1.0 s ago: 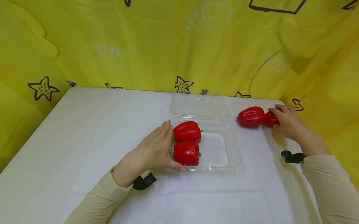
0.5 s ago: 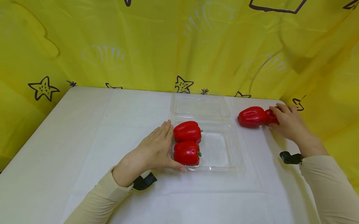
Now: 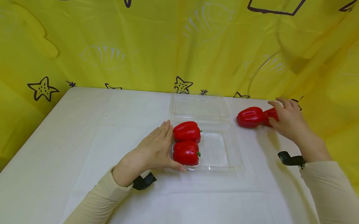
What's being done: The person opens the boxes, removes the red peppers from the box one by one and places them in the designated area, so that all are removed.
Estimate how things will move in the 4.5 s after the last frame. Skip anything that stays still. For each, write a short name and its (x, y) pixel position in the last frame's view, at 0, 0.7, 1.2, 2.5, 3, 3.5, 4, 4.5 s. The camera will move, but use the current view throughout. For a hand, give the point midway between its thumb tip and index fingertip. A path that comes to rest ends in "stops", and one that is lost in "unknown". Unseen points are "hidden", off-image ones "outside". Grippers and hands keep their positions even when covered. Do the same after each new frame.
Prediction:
red bell pepper: (186, 153) (186, 153) (186, 153) (185, 153) (186, 153) (189, 152) (192, 152) (198, 151)
right hand: (272, 111) (251, 112) (228, 120) (187, 154) (187, 154) (189, 151) (191, 152) (195, 150)

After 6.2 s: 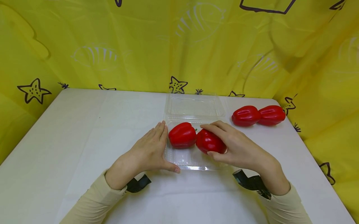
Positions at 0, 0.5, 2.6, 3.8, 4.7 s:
red bell pepper: (211, 141) (212, 140) (227, 132) (246, 126) (254, 127)
right hand: (207, 141) (208, 147) (224, 132) (244, 127) (250, 127)

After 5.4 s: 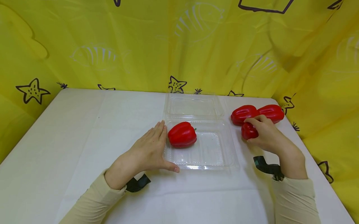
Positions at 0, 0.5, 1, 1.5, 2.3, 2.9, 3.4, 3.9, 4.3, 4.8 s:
right hand: (248, 133) (248, 136) (251, 136) (251, 133) (244, 127) (229, 128) (203, 132) (187, 139) (183, 141) (187, 140)

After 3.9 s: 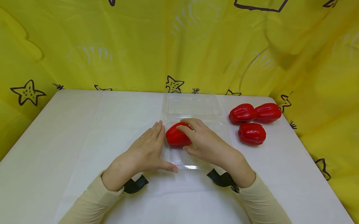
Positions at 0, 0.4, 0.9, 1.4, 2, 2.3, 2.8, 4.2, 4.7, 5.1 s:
red bell pepper: (179, 134) (180, 135) (183, 136) (186, 139) (189, 140) (191, 141) (196, 137) (217, 128) (237, 122) (254, 119)
right hand: (184, 139) (181, 141) (184, 140) (185, 141) (188, 143) (189, 142) (195, 139) (218, 131) (238, 123) (254, 120)

